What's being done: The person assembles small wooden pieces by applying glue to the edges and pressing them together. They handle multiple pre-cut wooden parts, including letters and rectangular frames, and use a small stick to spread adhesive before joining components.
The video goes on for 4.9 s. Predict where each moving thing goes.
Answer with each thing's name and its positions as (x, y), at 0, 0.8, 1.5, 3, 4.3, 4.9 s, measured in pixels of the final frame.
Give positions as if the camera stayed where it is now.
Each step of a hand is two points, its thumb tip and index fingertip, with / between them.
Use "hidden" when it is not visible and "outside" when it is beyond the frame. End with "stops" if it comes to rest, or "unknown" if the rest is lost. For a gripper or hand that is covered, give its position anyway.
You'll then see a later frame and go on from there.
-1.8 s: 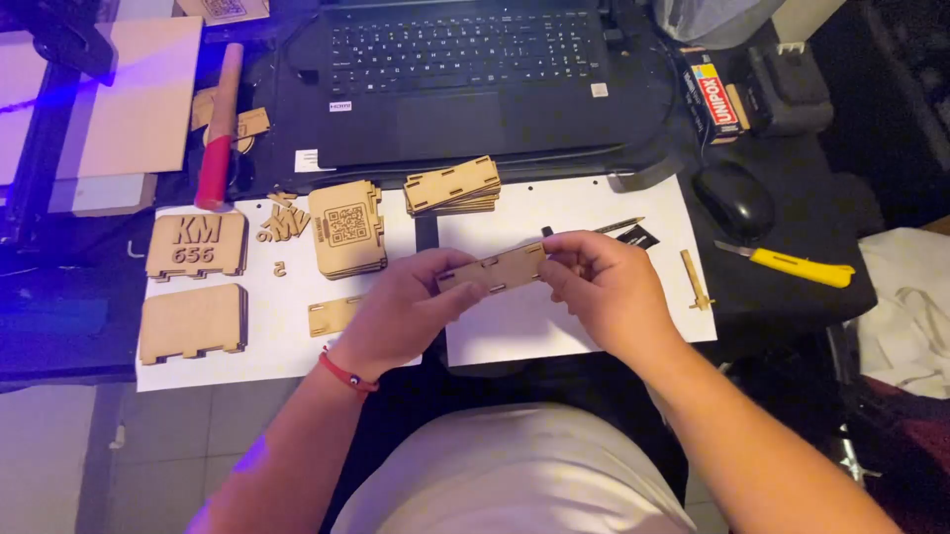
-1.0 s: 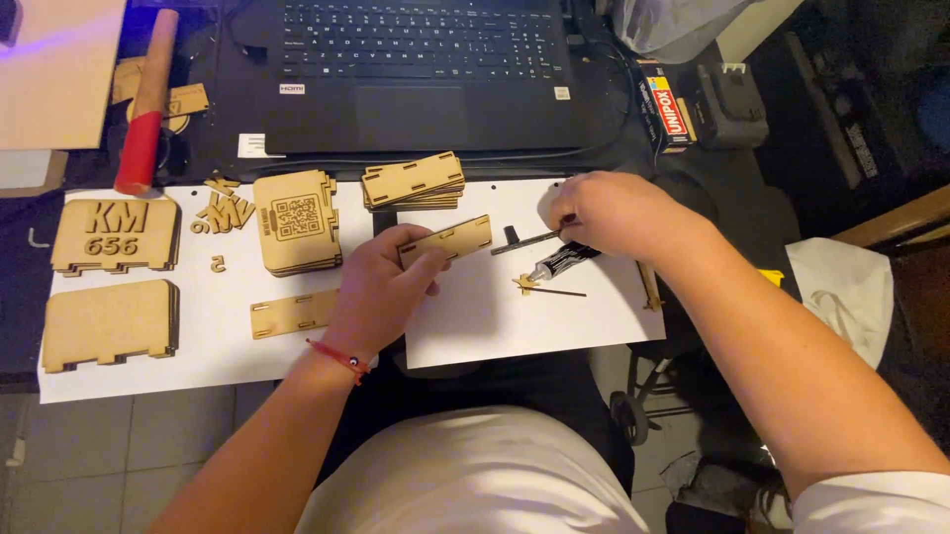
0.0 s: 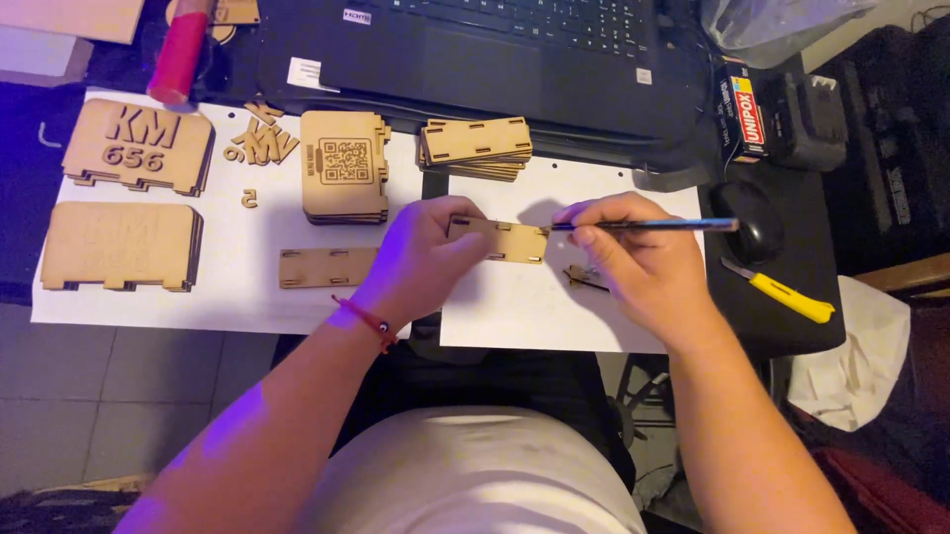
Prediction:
slotted wooden strip: (497, 240) (496, 238) (498, 240) (502, 236) (520, 224) (532, 234)
dark pencil: (643, 225) (632, 221) (595, 231) (622, 219) (617, 248) (616, 205)
left hand: (480, 243)/(495, 243) (483, 235)/(501, 234) (479, 239)/(494, 245) (473, 218)/(497, 255) (470, 221)/(512, 213) (496, 266)/(511, 222)
right hand: (578, 229)/(578, 223) (569, 223)/(567, 224) (528, 228)/(529, 228) (549, 216)/(549, 214) (545, 234)/(542, 235) (577, 215)/(581, 231)

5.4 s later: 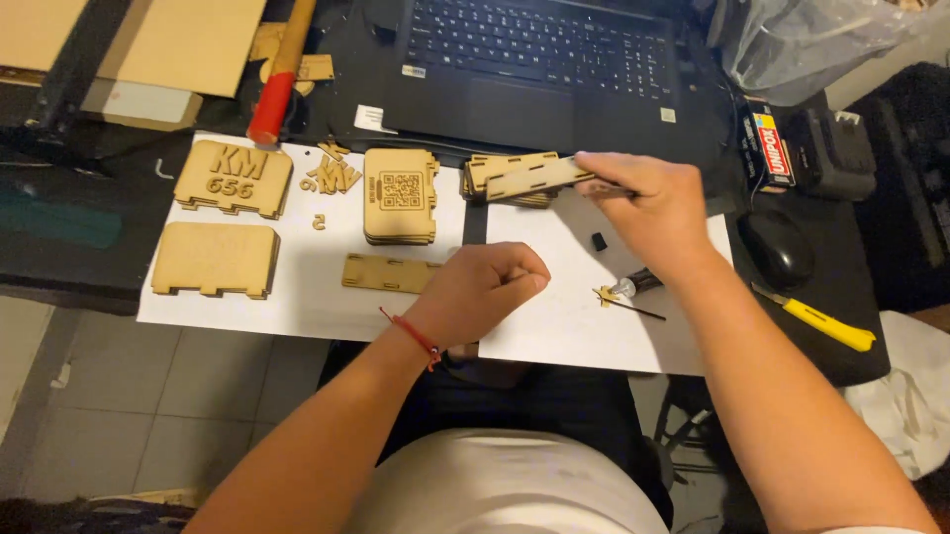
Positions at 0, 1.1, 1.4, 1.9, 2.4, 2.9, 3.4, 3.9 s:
slotted wooden strip: (539, 178) (520, 170) stops
slotted wooden strip: (392, 274) (392, 274) (392, 274) (391, 289) (381, 302) (502, 281) (532, 276) (533, 275)
dark pencil: (616, 190) (534, 283) (528, 285) (563, 261) outside (820, 94) (638, 318) (615, 298)
left hand: (534, 278)/(548, 279) (237, 309)/(301, 339) (352, 296)/(344, 302) (371, 311)/(366, 269) (343, 332)/(354, 283) (463, 305)/(483, 253) (499, 292)/(526, 244) (499, 296)/(522, 248)
right hand: (586, 183)/(580, 158) (533, 293)/(527, 278) (548, 288)/(528, 269) (584, 277)/(581, 263) outside (900, 155)/(811, 176) (595, 308)/(566, 294) (572, 286)/(555, 293)

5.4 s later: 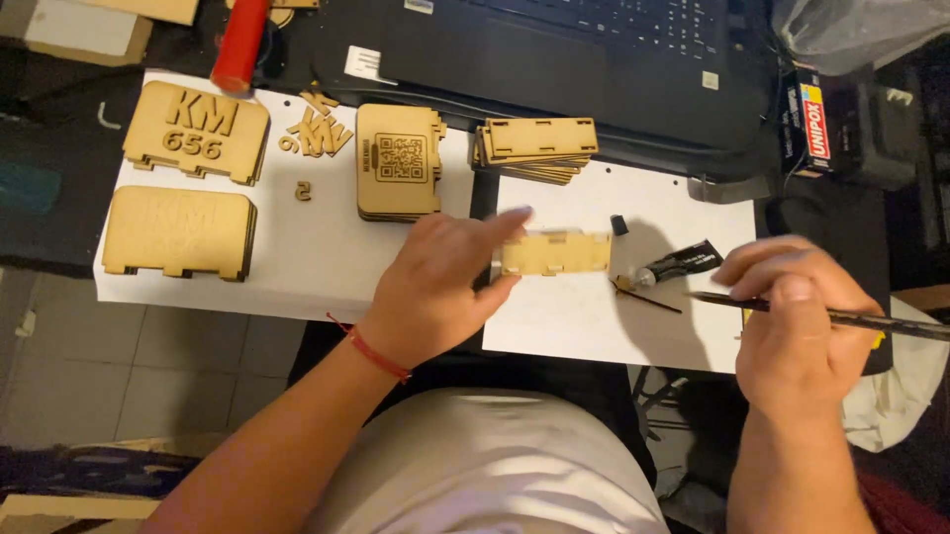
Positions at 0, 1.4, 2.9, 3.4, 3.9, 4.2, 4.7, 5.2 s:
slotted wooden strip: (555, 252) (503, 209) (522, 205) (440, 239) (590, 302) (628, 305) (588, 174) (546, 136)
dark pencil: (813, 313) hidden hidden (833, 383) (696, 325) (757, 330) (790, 360) (820, 428)
left hand: (511, 276)/(524, 218) (462, 246)/(410, 179) (481, 243)/(437, 179) (389, 265)/(353, 182) (527, 289)/(531, 294) (562, 278)/(577, 260) (591, 194)/(597, 167) (531, 176)/(559, 129)
right hand: (789, 280)/(735, 295) (637, 282)/(636, 256) unknown

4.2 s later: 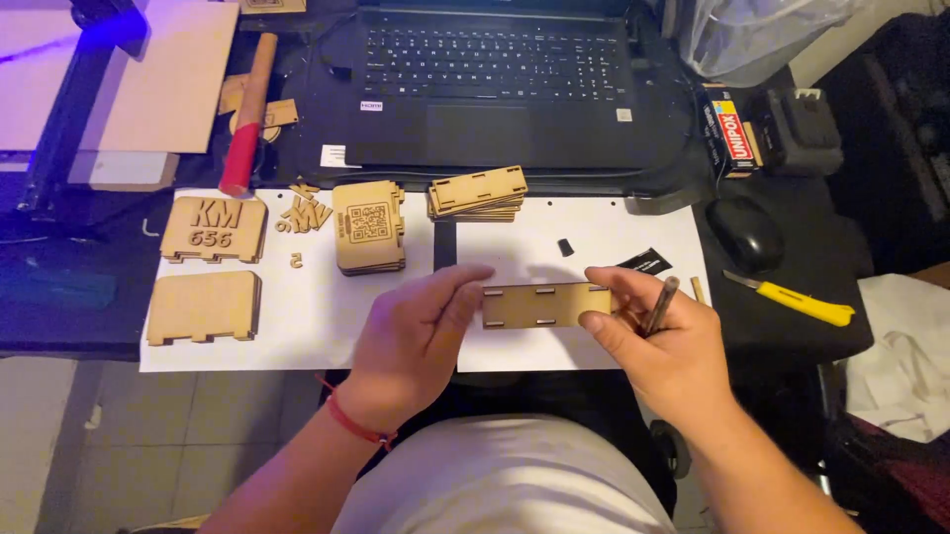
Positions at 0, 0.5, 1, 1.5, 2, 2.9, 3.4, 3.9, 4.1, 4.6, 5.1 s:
slotted wooden strip: (546, 306) (491, 208) (472, 184) (478, 186) (482, 191) (484, 191) (479, 187) (482, 187) (469, 188) stops
dark pencil: (658, 310) (780, 325) (894, 379) (925, 389) (936, 401) (926, 407) (914, 409) (907, 414) (904, 410) (900, 412) (900, 417)
left hand: (473, 289)/(489, 274) (493, 222)/(498, 201) (470, 216)/(487, 176) (462, 205)/(517, 173) (482, 222)/(532, 171) (502, 234)/(530, 178) (503, 221)/(516, 173) (495, 228)/(524, 162) (467, 228)/(506, 163) stops
right hand: (587, 320)/(592, 274) (644, 343)/(651, 292) (705, 381)/(701, 346) (719, 391)/(713, 362) (732, 399)/(723, 369) (732, 407)/(726, 375) (727, 407)/(721, 375) (724, 409)/(718, 376) stops

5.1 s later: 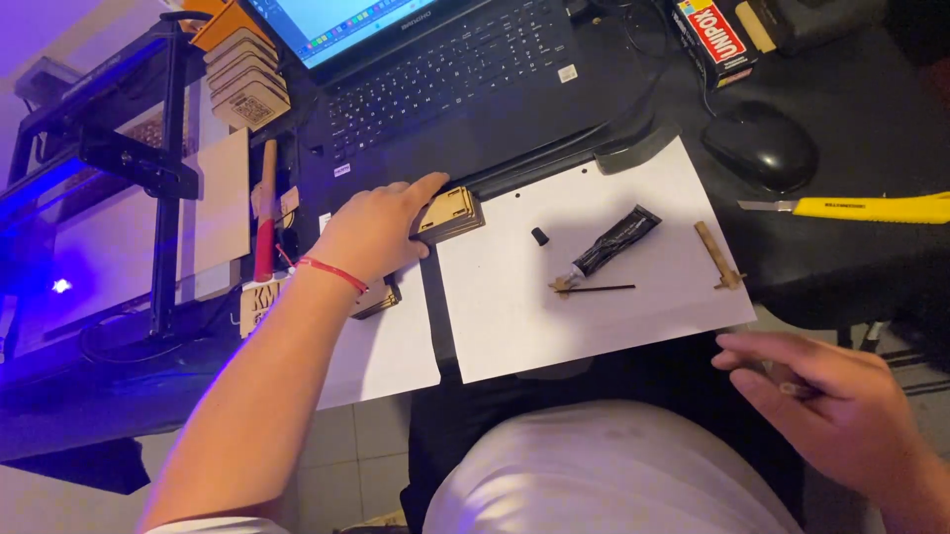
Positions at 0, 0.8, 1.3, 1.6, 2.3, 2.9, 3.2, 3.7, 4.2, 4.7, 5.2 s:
dark pencil: (784, 383) (784, 384) (790, 384) (724, 310) (615, 188) (591, 191) stops
rounded wooden panel with tabs: hidden hidden hidden (267, 371) (267, 371) (267, 371) (267, 371) (267, 371) (272, 369) (340, 357) (483, 306)
left hand: (420, 254)/(443, 180) (442, 243)/(445, 172) (447, 243)/(449, 169) (451, 259)/(450, 257) (408, 415)/(405, 421) (329, 353)/(308, 298) (312, 339)/(296, 269) (255, 406)/(240, 348) (270, 410)/(259, 349) (365, 398)/(340, 329) (478, 350)/(459, 274)
right hand: (739, 379)/(724, 342) (737, 380)/(724, 342) (741, 381)/(724, 343) (791, 360)/(750, 322) (653, 190)/(642, 173) (721, 237)/(711, 224) (637, 391)/(628, 383) (673, 389)/(669, 386) (656, 388)/(653, 388) (649, 383)/(649, 385) (650, 377)/(651, 378)

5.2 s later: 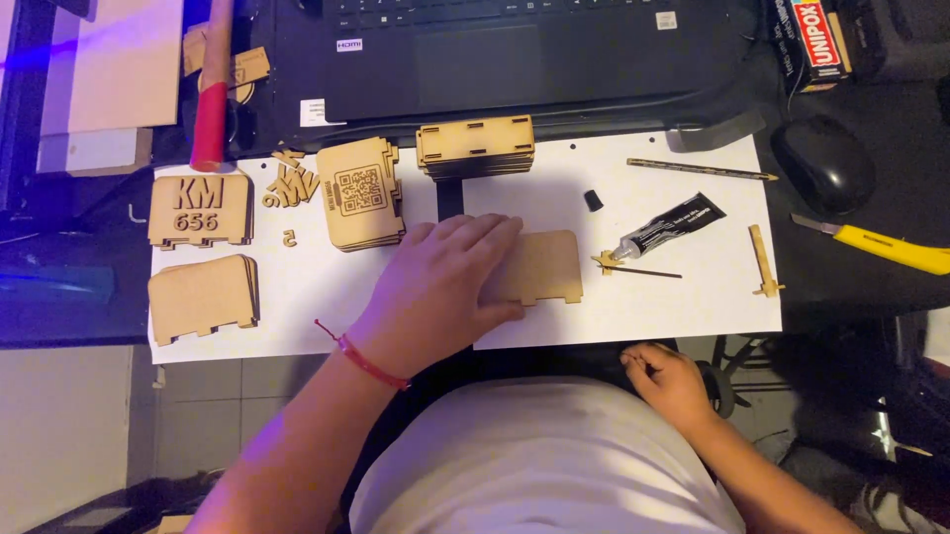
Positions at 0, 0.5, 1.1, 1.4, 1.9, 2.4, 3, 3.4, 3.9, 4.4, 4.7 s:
left hand: (517, 318)/(516, 226) (498, 307)/(507, 226) (489, 314)/(492, 278) (464, 416)/(465, 410) (527, 296)/(504, 305) (509, 287)/(496, 294) (511, 279)/(496, 285) (505, 280)/(496, 284) (506, 275)/(488, 286) (516, 301)/(529, 243) (516, 299)/(527, 242)
right hand: (627, 362)/(626, 362) (628, 359)/(630, 363) (629, 366)/(627, 366) (629, 369)/(625, 368) (724, 288)/(716, 279) (663, 233)/(654, 222) (659, 236)/(654, 225) (659, 233)/(653, 222) (738, 225)/(736, 197) (792, 257)/(789, 239) (678, 295)/(673, 278)

